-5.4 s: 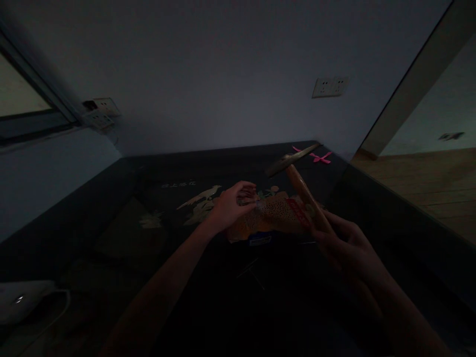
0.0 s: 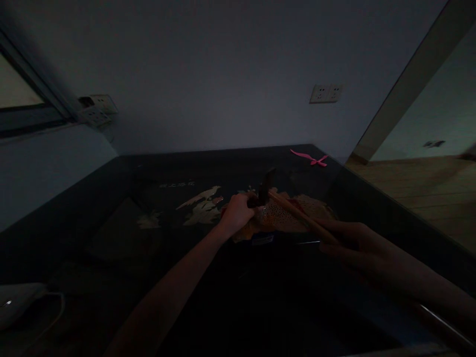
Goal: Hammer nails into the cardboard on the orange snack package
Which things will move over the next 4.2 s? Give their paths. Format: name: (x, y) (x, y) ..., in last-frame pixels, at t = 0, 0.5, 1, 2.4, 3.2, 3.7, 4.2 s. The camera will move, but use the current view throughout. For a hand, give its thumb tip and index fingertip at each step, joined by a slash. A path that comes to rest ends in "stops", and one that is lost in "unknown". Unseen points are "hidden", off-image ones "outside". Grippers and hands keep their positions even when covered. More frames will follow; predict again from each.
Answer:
wooden-handled hammer: hidden hidden (309, 214) (320, 216) (317, 213) (315, 216) (314, 216)
small metal nail: hidden hidden hidden hidden (271, 278) (265, 199) (269, 200)
left hand: (261, 207)/(263, 204) (261, 208)/(264, 205) (261, 207)/(263, 205) (249, 273)/(250, 271) (261, 284)/(267, 282) (263, 196)/(263, 194) (265, 202)/(265, 200)

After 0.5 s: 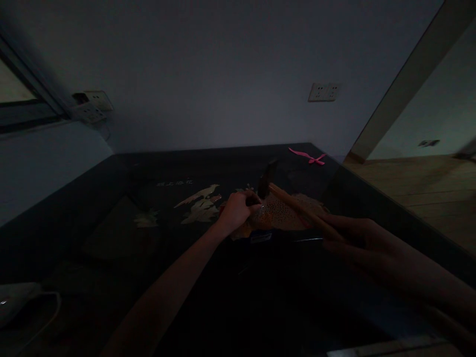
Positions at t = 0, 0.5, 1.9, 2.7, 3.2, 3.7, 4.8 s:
wooden-handled hammer: hidden (307, 213) (317, 215) (315, 212) (313, 215) stops
small metal nail: hidden hidden hidden (267, 278) (262, 199) (266, 200) (264, 208)
left hand: (260, 207)/(262, 205) (259, 207)/(262, 204) (248, 272)/(249, 270) (259, 283)/(266, 281) (261, 195)/(261, 194) (263, 201)/(264, 200) (262, 206)/(264, 203)

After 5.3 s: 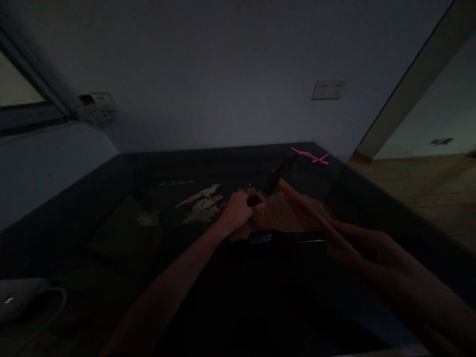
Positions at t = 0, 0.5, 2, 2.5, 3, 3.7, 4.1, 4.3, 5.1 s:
wooden-handled hammer: (316, 214) hidden (308, 221) (310, 217) (313, 216) stops
small metal nail: (253, 259) (253, 259) (253, 259) (253, 259) (253, 259) (253, 259) (255, 256) (256, 255) (263, 200)
left hand: (262, 206)/(263, 204) (262, 206)/(265, 205) (261, 206)/(264, 203) (261, 206)/(264, 203) (261, 206)/(264, 203) (276, 223)/(277, 220) (248, 262)/(253, 258) (250, 266)/(255, 264) (262, 196)/(263, 195)

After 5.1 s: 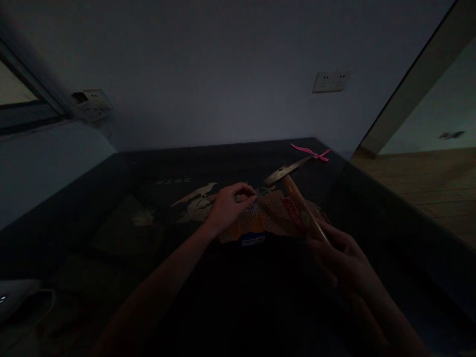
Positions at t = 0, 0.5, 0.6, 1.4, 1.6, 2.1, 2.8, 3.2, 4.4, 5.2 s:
wooden-handled hammer: (308, 217) (305, 219) (305, 219) (308, 215) (302, 220) (299, 224) (298, 223) (298, 226) (297, 226) (317, 226)
small metal nail: (255, 200) (259, 204) (259, 203) (257, 208) (257, 207) (255, 208) (257, 209) (256, 209) (256, 210) hidden
left hand: (254, 197)/(255, 196) (258, 204)/(258, 204) (258, 205)/(258, 204) (257, 206)/(259, 204) (257, 206)/(259, 204) (257, 206)/(260, 204) (256, 206)/(259, 203) (256, 206)/(258, 202) (256, 206)/(255, 204) (232, 190)/(234, 187)
right hand: (306, 239)/(299, 219) (304, 241)/(297, 222) (303, 241)/(297, 222) (319, 256)/(305, 221) (315, 256)/(303, 223) (311, 258)/(300, 225) (309, 257)/(299, 224) (310, 261)/(299, 228) (309, 258)/(298, 227) (326, 263)/(315, 230)

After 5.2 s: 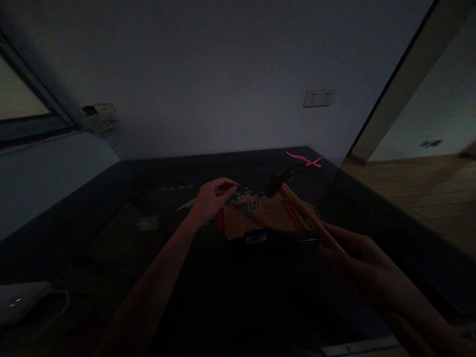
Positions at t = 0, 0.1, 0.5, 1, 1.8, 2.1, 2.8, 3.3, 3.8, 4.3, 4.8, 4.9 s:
wooden-handled hammer: (312, 219) (309, 222) (305, 227) (306, 229) (394, 277) (378, 274) (358, 271) (318, 234) (303, 223) (297, 221) stops
orange cardboard snack package: (266, 218) (266, 219) (266, 219) (266, 218) (268, 218) (272, 214) (305, 187) (302, 186) (296, 189) stops
left hand: (237, 191)/(239, 190) (236, 204)/(236, 201) (239, 209)/(242, 208) (239, 208)/(241, 204) (245, 241)/(239, 205) (252, 232)/(245, 208) (290, 199)/(281, 181) (290, 197)/(278, 174) (254, 223)/(259, 220) (254, 260)/(264, 258) (254, 262)/(265, 263) (254, 261)/(264, 263)
right hand: (320, 248)/(310, 224) (316, 249)/(307, 227) (312, 252)/(303, 233) (313, 257)/(305, 236) (387, 314)/(356, 270) unknown

